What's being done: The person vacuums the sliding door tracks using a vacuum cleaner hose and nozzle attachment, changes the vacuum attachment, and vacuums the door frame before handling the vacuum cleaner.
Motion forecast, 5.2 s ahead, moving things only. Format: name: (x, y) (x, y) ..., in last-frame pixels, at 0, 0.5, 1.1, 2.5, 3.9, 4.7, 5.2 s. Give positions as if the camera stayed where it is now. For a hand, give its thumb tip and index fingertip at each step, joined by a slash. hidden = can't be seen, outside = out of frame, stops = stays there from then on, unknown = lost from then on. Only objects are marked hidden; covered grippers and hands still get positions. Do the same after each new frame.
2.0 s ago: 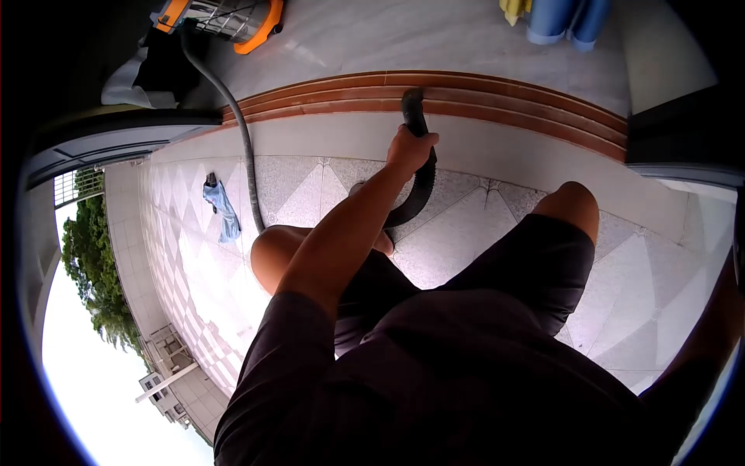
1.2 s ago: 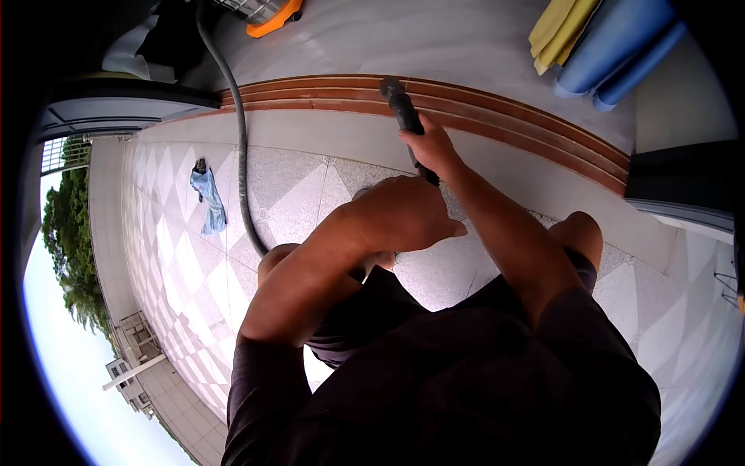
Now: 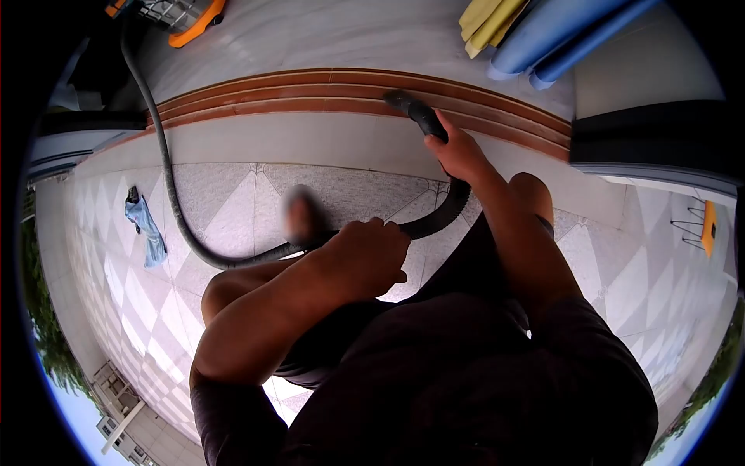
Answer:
black vacuum hose with nozzle: (430, 122) (493, 131) (509, 137) (591, 164) (538, 152) (442, 115) (267, 78)
left hand: (398, 281)/(398, 247) (399, 273)/(407, 237) (402, 267)/(414, 229) (422, 251)/(434, 208) (401, 258)/(424, 212) (412, 270)/(428, 225) (411, 299)/(406, 262)
right hand: (428, 139)/(439, 110) (492, 149)/(501, 123) (508, 153)/(517, 128) (589, 170)/(596, 164) (533, 160)/(534, 153) (450, 143)/(460, 104) (281, 86)/(274, 65)

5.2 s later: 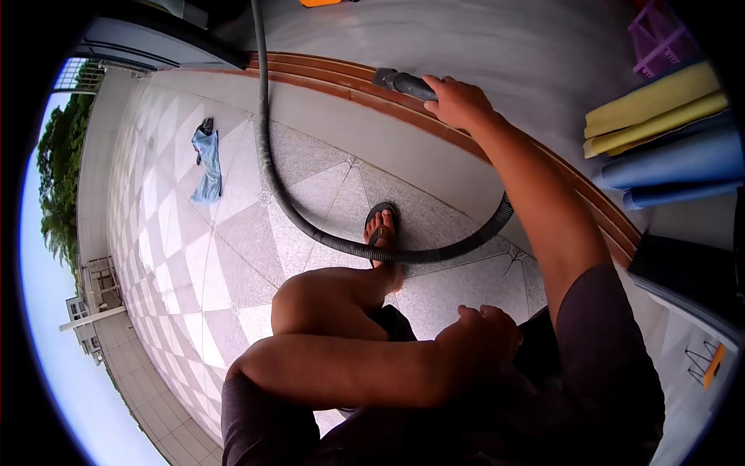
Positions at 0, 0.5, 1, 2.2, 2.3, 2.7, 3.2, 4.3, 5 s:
black vacuum hose with nozzle: (417, 87) (386, 74) (399, 78) (474, 103) (484, 108) (536, 135) (571, 161) (636, 217) (667, 263)
left hand: (494, 363)/(502, 331) (456, 362)/(476, 321) (474, 359)/(489, 322) (482, 342)/(491, 316) (479, 343)/(490, 315) (491, 344)/(507, 310) (491, 348)/(512, 313) (506, 344)/(532, 312) (510, 342)/(538, 309)
right hand: (430, 103)/(428, 78) (389, 83)/(399, 75) (400, 86)/(412, 78) (477, 117)/(485, 95) (490, 123)/(497, 100) (540, 149)/(545, 126) (573, 177)/(580, 152) (638, 232)/(644, 210) (665, 271)/(676, 261)

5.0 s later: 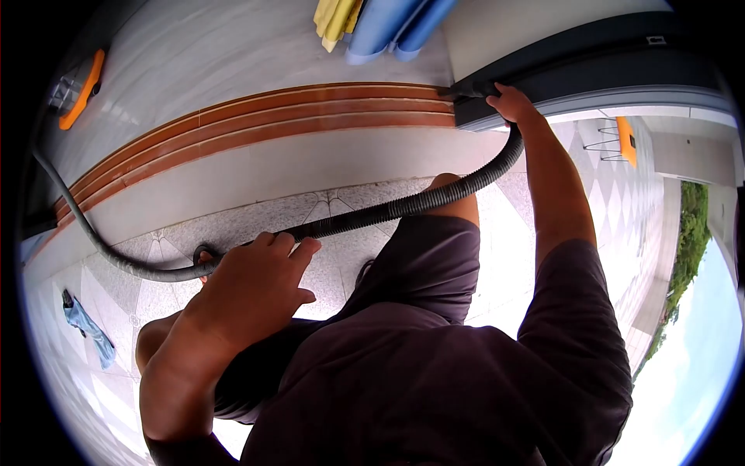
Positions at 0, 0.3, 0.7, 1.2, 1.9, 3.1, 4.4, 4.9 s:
black vacuum hose with nozzle: (485, 90) (486, 93) (484, 91) (473, 83) (416, 82) (340, 69) (203, 112) (159, 126)
left hand: (309, 298)/(309, 247) (310, 298)/(311, 245) (307, 300)/(307, 248) (303, 302)/(304, 248) (304, 290)/(305, 245) (293, 295)/(298, 247) (314, 294)/(314, 248) (310, 306)/(305, 278)
right hand: (487, 97)/(495, 82) (487, 101)/(497, 91) (487, 97)/(494, 88) (472, 87)/(476, 89) (420, 93)/(424, 78) (347, 79)/(340, 58) (215, 120)/(201, 99) (167, 129)/(175, 119)

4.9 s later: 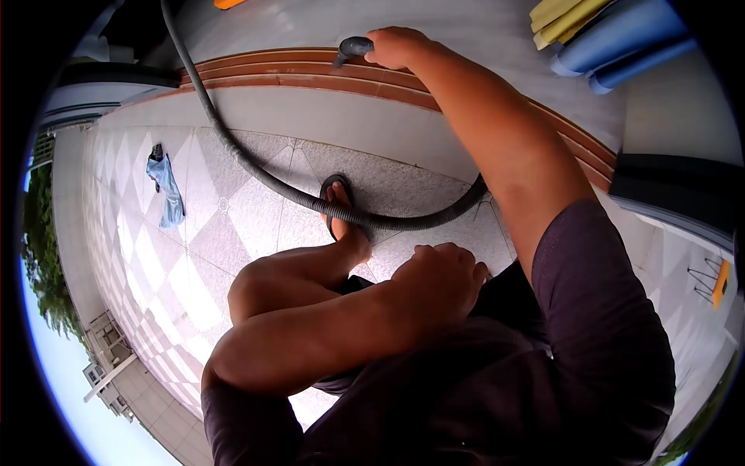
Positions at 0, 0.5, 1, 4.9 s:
black vacuum hose with nozzle: (360, 47) (470, 52) (612, 128) (435, 103)
left hand: (464, 299)/(469, 271) (460, 300)/(482, 254) (458, 285)/(477, 245) (410, 131)/(426, 94)
right hand: (368, 54)/(378, 49) (476, 60)/(483, 58) (616, 137)/(615, 137) unknown

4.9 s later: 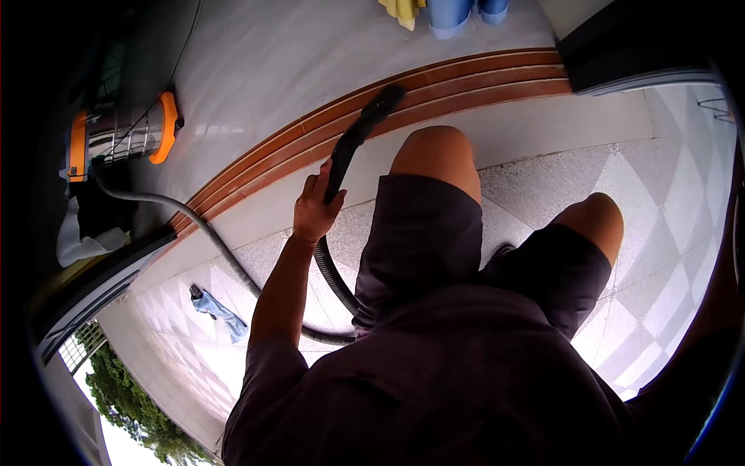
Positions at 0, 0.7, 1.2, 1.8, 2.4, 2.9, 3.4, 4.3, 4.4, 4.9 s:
black vacuum hose with nozzle: (342, 157) (412, 102) (500, 64) (494, 72) (493, 72) (498, 67) (500, 61) (506, 16) (513, 21) (515, 29)
left hand: (342, 194)/(328, 159) (386, 125)/(403, 97) (478, 76)/(506, 53) (470, 80)/(493, 55) (478, 87)/(490, 58) (486, 79)/(493, 50) (482, 72)/(493, 47) (495, 38)/(495, 4) (501, 42)/(502, 7) (503, 49)/(503, 22)

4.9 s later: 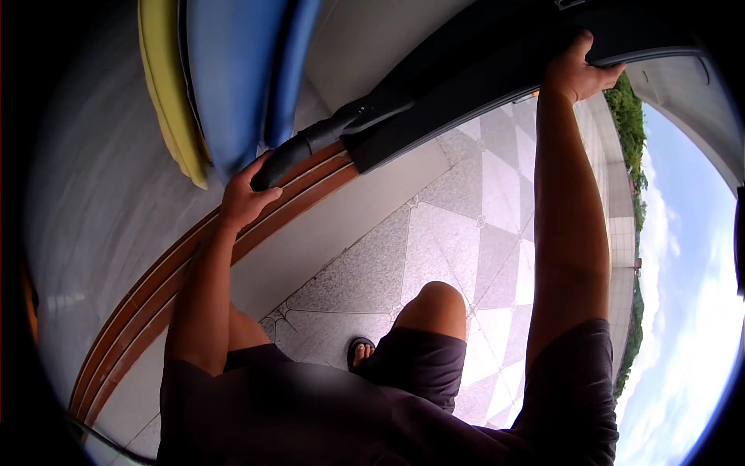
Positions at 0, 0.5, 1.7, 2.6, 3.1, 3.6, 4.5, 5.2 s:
black vacuum hose with nozzle: (286, 156) (301, 151) (283, 97) (266, 159) (263, 165) (264, 177) (288, 202) (305, 218)
left hand: (278, 185)/(275, 151) (292, 160)/(300, 173) (286, 79)/(294, 84) (273, 156)/(268, 140) (270, 162)/(268, 148) (272, 181)/(269, 167) (297, 208)/(293, 204) (311, 221)/(309, 236)
right hand: (581, 34)/(623, 65) (581, 31)/(624, 63) (585, 33)/(625, 65) (589, 29)/(628, 64) (587, 30)/(621, 64) (587, 26)/(619, 58) (585, 27)/(621, 56) (588, 26)/(612, 48)

